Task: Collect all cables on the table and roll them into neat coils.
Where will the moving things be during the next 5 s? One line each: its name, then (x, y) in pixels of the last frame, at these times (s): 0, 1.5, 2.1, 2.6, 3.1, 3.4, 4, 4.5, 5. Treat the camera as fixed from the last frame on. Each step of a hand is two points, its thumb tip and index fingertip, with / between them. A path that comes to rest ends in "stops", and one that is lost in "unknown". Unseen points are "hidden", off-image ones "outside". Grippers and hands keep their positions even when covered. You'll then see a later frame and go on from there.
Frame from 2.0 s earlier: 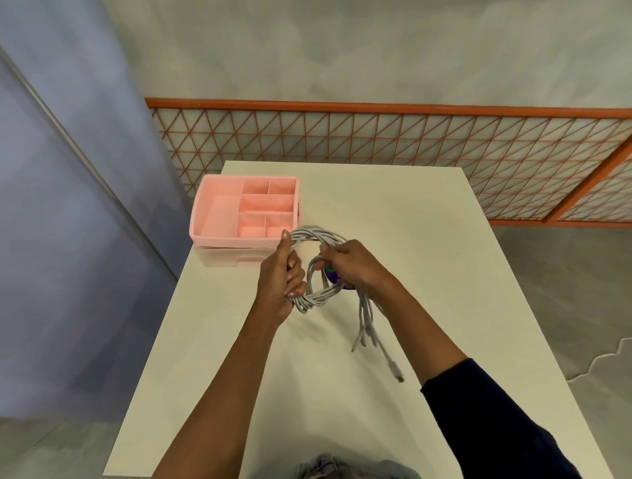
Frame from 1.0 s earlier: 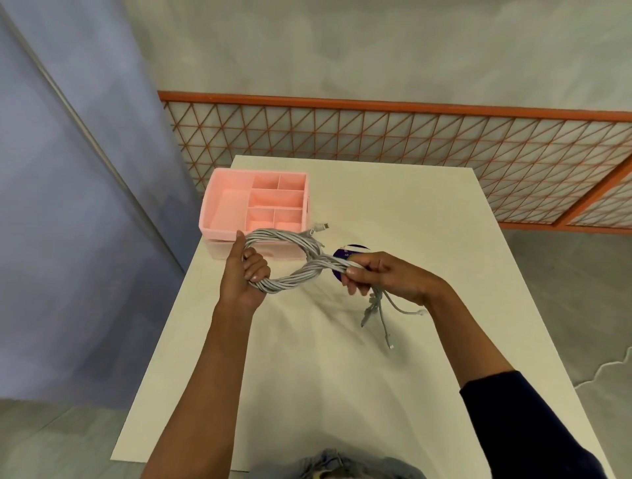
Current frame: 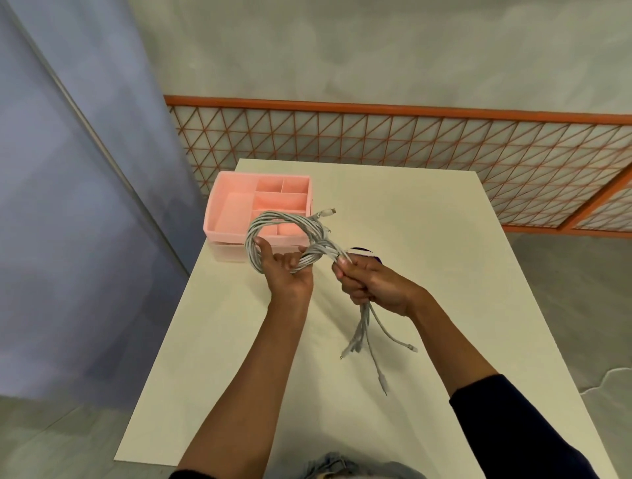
bundle of grey charging cables: (306, 249) (297, 232) (293, 233) (276, 240) (275, 234) (276, 234) (295, 257) stops
left hand: (264, 234)/(281, 255) (274, 219)/(294, 231) (258, 215)/(273, 235) (284, 216)/(265, 234) (257, 213)/(260, 230) (259, 217)/(262, 233) (275, 241)/(276, 256) (276, 246)/(282, 264) (275, 246)/(279, 259)
right hand: (337, 254)/(345, 278) (313, 271)/(319, 265) (311, 289)/(313, 308) (309, 282)/(324, 290) (313, 296)/(331, 300) (338, 305)/(331, 299) (380, 258)/(372, 276) (406, 243)/(368, 266) (384, 247)/(369, 258)

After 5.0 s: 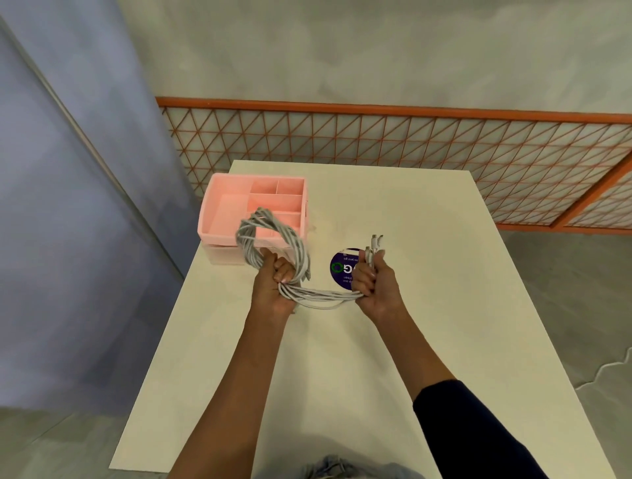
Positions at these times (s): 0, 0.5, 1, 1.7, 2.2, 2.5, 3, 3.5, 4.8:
bundle of grey charging cables: (292, 261) (328, 252) (327, 269) (337, 301) (341, 296) stops
left hand: (270, 248)/(274, 261) (297, 220)/(288, 230) (302, 251)/(309, 258) (334, 266)/(349, 242) (336, 257)/(332, 252) (336, 258)/(329, 256) (332, 256)/(340, 256) (324, 258)/(327, 264) (345, 250)/(340, 252)
right hand: (380, 247)/(365, 259) (366, 260)/(352, 261) (343, 257)/(335, 262) (357, 263)/(343, 281) (359, 269)/(349, 269) (359, 274)/(361, 280) (358, 270)/(359, 269) (359, 278)/(360, 270) (346, 278)/(347, 273)

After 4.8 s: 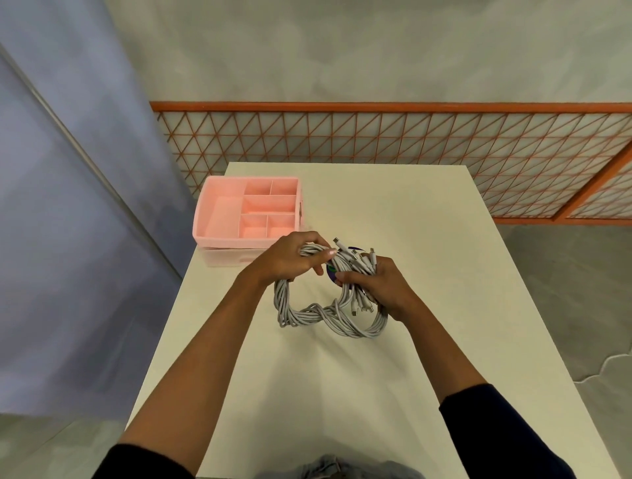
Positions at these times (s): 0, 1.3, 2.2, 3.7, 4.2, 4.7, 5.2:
bundle of grey charging cables: (336, 294) (325, 293) (332, 287) (326, 299) (328, 299) (327, 315) (317, 306)
left hand: (336, 249)/(332, 251) (303, 250)/(310, 253) (311, 242)/(320, 242) (338, 270)/(344, 273) (334, 273)/(341, 279) (348, 290)/(351, 296) (342, 270)/(349, 276)
right hand: (339, 277)/(340, 272) (437, 224)/(433, 260) (333, 275)/(336, 276) (404, 197)/(423, 219) (464, 175)/(453, 219) (382, 189)/(372, 223) (323, 282)/(312, 281)

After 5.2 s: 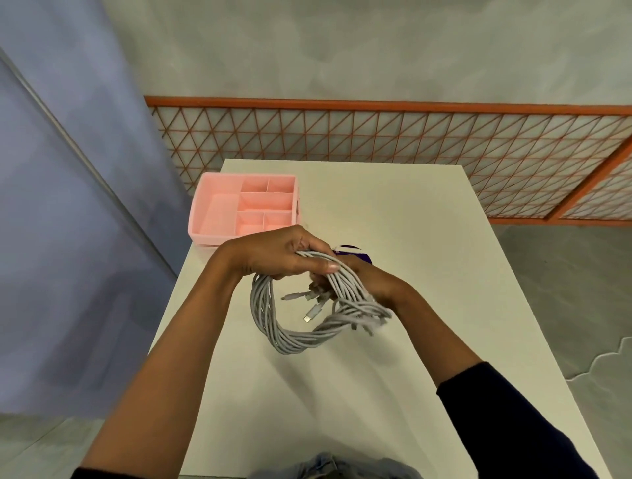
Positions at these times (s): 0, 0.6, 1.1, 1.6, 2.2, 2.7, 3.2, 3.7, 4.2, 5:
bundle of grey charging cables: (314, 304) (323, 305) (323, 294) (322, 274) (318, 268) (322, 269) (321, 276) (320, 261) (335, 266) (338, 289)
left hand: (339, 268)/(346, 274) (334, 270)/(338, 280) (328, 260)/(331, 268) (308, 241)/(299, 256) (293, 238)/(290, 250) (300, 228)/(297, 237) (292, 238)/(288, 245) (285, 224)/(288, 232) (315, 226)/(321, 230) (332, 251)/(333, 255)
right hand: (320, 280)/(309, 280) (345, 247)/(349, 272) (394, 194)/(391, 217) (421, 199)/(412, 218) (416, 200)/(409, 223) (324, 296)/(337, 297) (334, 298)/(337, 299) (378, 280)/(386, 280) (352, 256)/(341, 256) (344, 274)/(328, 273)

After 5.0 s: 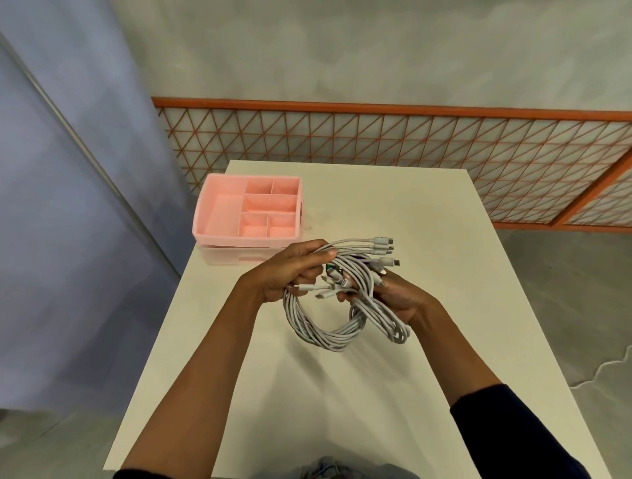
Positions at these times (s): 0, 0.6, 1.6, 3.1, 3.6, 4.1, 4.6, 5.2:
bundle of grey charging cables: (341, 292) (335, 297) (333, 318) (329, 303) (325, 306) (323, 307) (312, 301) (336, 272)
left hand: (336, 253)/(337, 258) (336, 266)/(334, 274) (362, 287)/(355, 299) (335, 252)/(325, 262) (325, 254)/(317, 262) (322, 263)/(311, 264) (316, 269)/(318, 265) (317, 232)/(324, 236)
right hand: (348, 277)/(332, 276) (400, 225)/(393, 239) (340, 298)/(328, 294) (326, 293)/(343, 254) (335, 275)/(332, 257) (329, 276)/(327, 264) (318, 272)/(314, 262) (356, 218)/(354, 215)

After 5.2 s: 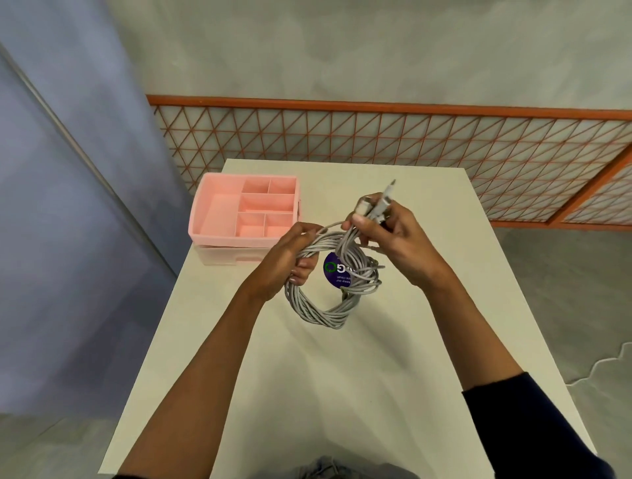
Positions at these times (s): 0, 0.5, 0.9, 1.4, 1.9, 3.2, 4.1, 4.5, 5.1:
bundle of grey charging cables: (334, 273) (330, 261) (324, 270) (338, 271) (348, 266) (349, 258) (346, 260) stops
left hand: (314, 233)/(321, 236) (308, 226)/(316, 219) (308, 233)/(325, 229) (334, 256)/(348, 232) (345, 238)/(350, 232) (344, 248)/(342, 231) (347, 248)/(349, 221) (342, 242)/(350, 230) (333, 237)/(336, 229)
right hand: (354, 219)/(352, 215) (334, 272)/(331, 264) (319, 258)/(317, 250) (333, 237)/(338, 227) (408, 199)/(405, 199) (373, 240)/(373, 239) (365, 229)/(368, 223) (368, 237)/(364, 231) (364, 248)/(357, 227)

